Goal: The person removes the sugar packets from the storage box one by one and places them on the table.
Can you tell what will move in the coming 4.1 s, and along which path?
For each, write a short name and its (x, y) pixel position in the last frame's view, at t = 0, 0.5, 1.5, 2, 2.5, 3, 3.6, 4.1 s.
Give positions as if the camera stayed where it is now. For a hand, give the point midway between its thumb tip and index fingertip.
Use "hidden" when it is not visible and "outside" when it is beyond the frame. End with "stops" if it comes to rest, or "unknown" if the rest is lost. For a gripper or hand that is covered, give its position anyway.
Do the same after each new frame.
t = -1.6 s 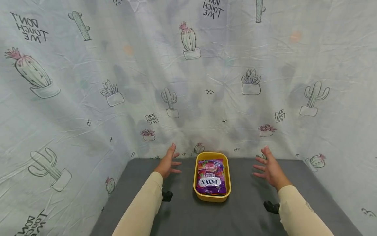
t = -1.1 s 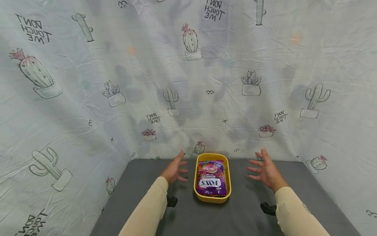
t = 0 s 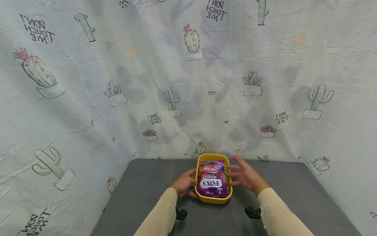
purple Fox's candy packet: (212, 180) (212, 180) (211, 178) (211, 178) (212, 177) (217, 173) (222, 167) (232, 163)
right hand: (231, 156) (226, 158) (217, 171) (215, 172) (217, 171) (221, 166) (228, 160) (241, 158)

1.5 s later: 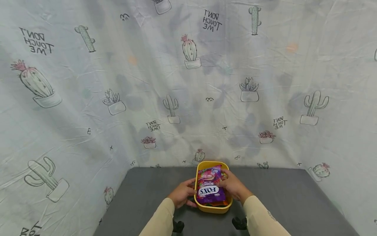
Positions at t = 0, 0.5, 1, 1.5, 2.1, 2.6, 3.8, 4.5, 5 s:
purple Fox's candy packet: (211, 185) (211, 185) (211, 184) (216, 180) (221, 173) (231, 168) (257, 181) (260, 188) (260, 190)
right hand: (217, 178) (215, 178) (216, 177) (221, 172) (227, 166) (240, 163) (268, 178) (270, 184) (270, 185)

